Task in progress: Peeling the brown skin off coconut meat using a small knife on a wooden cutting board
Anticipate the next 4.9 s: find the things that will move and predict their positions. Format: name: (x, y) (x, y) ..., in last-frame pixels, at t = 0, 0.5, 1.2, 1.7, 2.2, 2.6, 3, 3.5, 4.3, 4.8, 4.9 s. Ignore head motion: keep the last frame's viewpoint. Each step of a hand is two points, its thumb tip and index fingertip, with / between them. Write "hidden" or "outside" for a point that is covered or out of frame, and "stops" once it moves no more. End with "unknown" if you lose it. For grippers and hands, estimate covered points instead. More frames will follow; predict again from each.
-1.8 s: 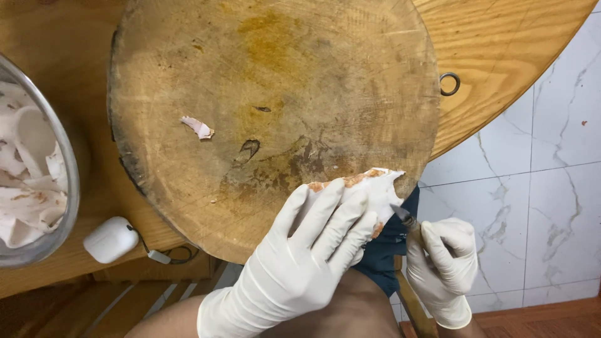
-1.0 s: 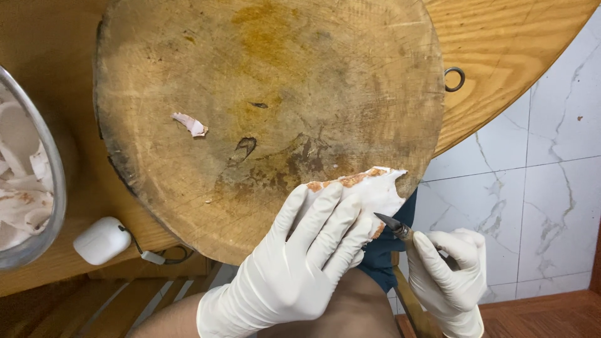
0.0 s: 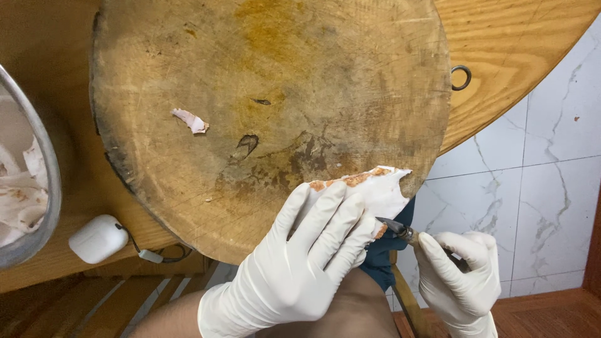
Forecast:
small wooden-handled knife: (414, 238) (411, 234) (409, 234) (410, 235) (411, 234) (410, 237) (407, 235) (404, 242) (400, 251) (392, 255) (393, 258)
left hand: (362, 252)/(372, 221) (362, 251)/(370, 220) (364, 250)/(370, 219) (361, 251)/(369, 219) (364, 250)/(369, 217) (364, 250)/(367, 219) (362, 249)/(368, 219) (363, 253)/(368, 225) (359, 256)/(365, 227) (361, 256)/(359, 229) (362, 255)/(358, 228)
right hand: (421, 235)/(422, 236) (418, 231)/(418, 232) (416, 229)/(417, 232) (416, 231)/(416, 232) (416, 231)/(419, 231) (414, 233)/(416, 234) (410, 234)/(414, 234) (407, 244)/(411, 240) (402, 254)/(410, 249) (394, 257)/(403, 255) (395, 260)/(403, 257)

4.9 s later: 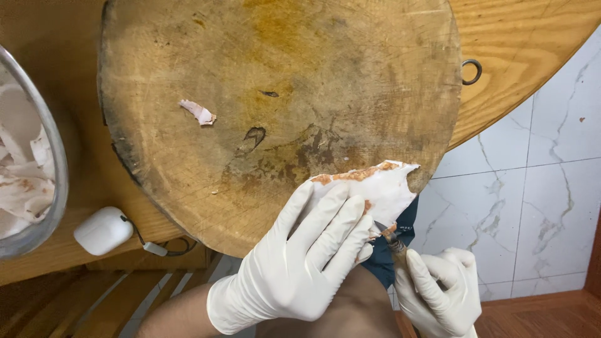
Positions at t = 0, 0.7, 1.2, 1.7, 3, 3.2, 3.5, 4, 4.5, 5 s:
small wooden-handled knife: (400, 253) (394, 260) (394, 261) (393, 261) (391, 266) (392, 265) (391, 263) (386, 260) stops
large piece of coconut meat with brown patches: (367, 195) (358, 202) (352, 204) (352, 202) (351, 203) (350, 203) stops
left hand: (372, 247)/(369, 220) (366, 261)/(347, 221) (332, 258)/(330, 231) (334, 255)/(329, 230) (333, 255)/(328, 229) (331, 255)/(327, 231) (331, 256)/(326, 230) stops
right hand: (402, 255)/(411, 251) (400, 263)/(405, 260) (398, 263)/(405, 262) (395, 263)/(403, 263) (399, 271)/(404, 269) (398, 269)/(404, 266) (397, 268)/(403, 266) (393, 259)/(397, 260) stops

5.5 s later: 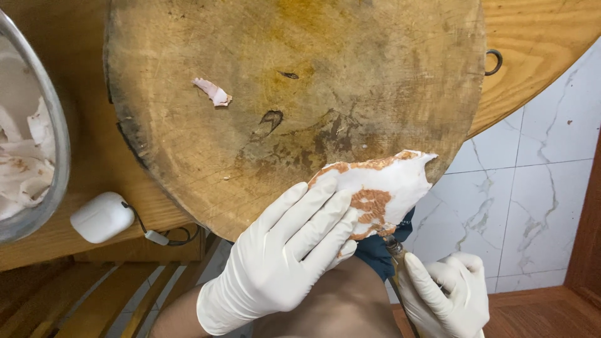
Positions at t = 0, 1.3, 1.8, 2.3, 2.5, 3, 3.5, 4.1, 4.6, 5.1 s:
small wooden-handled knife: (398, 254) (396, 257) (398, 259) (393, 259) (389, 258) (386, 262) (384, 264) (379, 263) stops
large piece of coconut meat with brown patches: (374, 191) (371, 192) (371, 192) (371, 192) (372, 192) (372, 192) (371, 193) (370, 193) (364, 198) (365, 200)
left hand: (353, 244)/(352, 220) (350, 245)/(350, 220) (350, 246)/(348, 221) (351, 245)/(350, 220) (350, 246)/(351, 221) (350, 245)/(350, 219) (350, 246)/(352, 218) (314, 254)/(331, 230) (306, 258)/(323, 231) (310, 259)/(325, 232)
right hand: (405, 255)/(413, 254) (410, 255)/(407, 258) (408, 258)/(410, 259) (401, 259)/(405, 259) (398, 260)/(403, 260) (398, 262)/(399, 260) (392, 267)/(393, 263) (389, 265)/(388, 263) (383, 273)/(384, 267) (382, 275)/(382, 268)

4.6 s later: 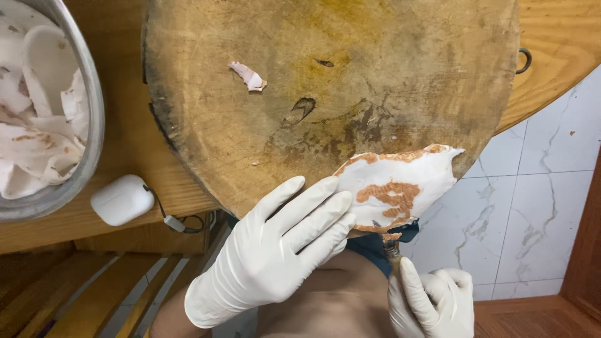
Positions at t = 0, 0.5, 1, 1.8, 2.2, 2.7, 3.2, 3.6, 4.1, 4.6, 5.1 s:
small wooden-handled knife: (394, 258) (393, 258) (385, 257) (376, 255) (372, 255) (368, 255) (364, 256) (362, 258) (359, 257) (358, 258) (365, 259)
large piece of coconut meat with brown patches: (396, 186) (395, 187) (398, 186) (401, 186) (402, 186) (406, 185) stops
left hand: (336, 243)/(354, 218) (339, 244)/(355, 219) (336, 245)/(354, 218) (332, 247)/(334, 215) (324, 246)/(324, 209) (319, 250)/(317, 208) (314, 253)/(313, 209) (315, 251)/(311, 209) (310, 253)/(306, 212) (304, 256)/(304, 214) (305, 256)/(302, 214)
right hand: (400, 267)/(404, 260) (399, 269)/(402, 261) (393, 265)/(395, 259) (389, 264)/(385, 258) (386, 263)/(381, 258) (383, 265)/(376, 257) (372, 267)/(370, 260) (368, 267)/(368, 259) (364, 266)/(364, 261) (364, 266)/(364, 262) (374, 267)/(372, 261)

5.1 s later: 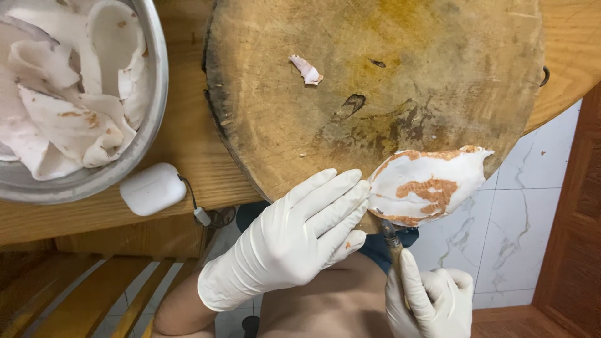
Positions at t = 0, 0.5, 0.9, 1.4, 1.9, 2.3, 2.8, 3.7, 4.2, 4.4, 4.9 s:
small wooden-handled knife: (395, 251) (394, 247) (392, 248) (388, 255) (436, 270) (472, 258) (480, 250) (478, 238) (498, 230) (535, 220) (579, 240)
large piece of coconut meat with brown patches: (428, 184) (429, 184) (428, 184) (428, 185) (431, 185) (429, 183) (447, 182) (431, 187) (431, 187) (431, 187) hidden
long strip of brown coconut peel: hidden hidden hidden hidden hidden (441, 223) (411, 166) (355, 58) stops
left hand: (365, 237)/(363, 196) (361, 237)/(363, 197) (360, 236)/(361, 198) (365, 232)/(372, 205) (414, 224)/(398, 218) (447, 233)/(424, 212) (514, 204)/(484, 179) (315, 28)/(328, 40) (371, 145)/(394, 100) (499, 195)/(494, 166) (489, 188)/(492, 182)
right hand: (402, 259)/(406, 251) (406, 256)/(402, 248) (406, 255)/(400, 249) (403, 259)/(400, 254) (443, 274)/(452, 268) (472, 264)/(488, 256) (475, 262)/(498, 248) (470, 256)/(499, 238) (492, 246)/(518, 231) (530, 239)/(550, 213) (567, 258)/(599, 235)

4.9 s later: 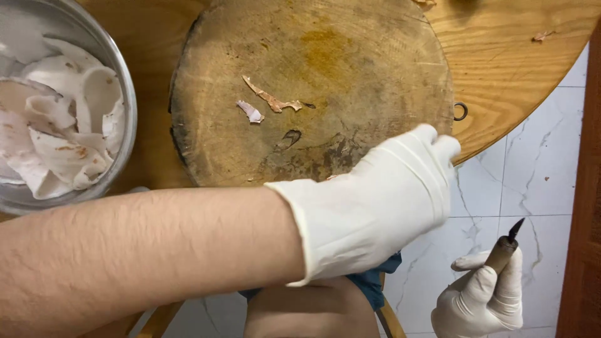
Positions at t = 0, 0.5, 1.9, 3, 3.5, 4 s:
small wooden-handled knife: (501, 253) (491, 248) (401, 232) (394, 241) (387, 247) (378, 254)
left hand: (406, 203)/(413, 198) (388, 205)/(402, 216) (354, 265)/(362, 220) (328, 238)/(353, 218) (325, 240)/(352, 218) (311, 242)/(340, 217)
right hand: (491, 270)/(519, 248) (482, 266)/(508, 242) (415, 239)/(410, 233) (407, 247)/(403, 241) (400, 251)/(395, 245) (392, 261)/(388, 253)

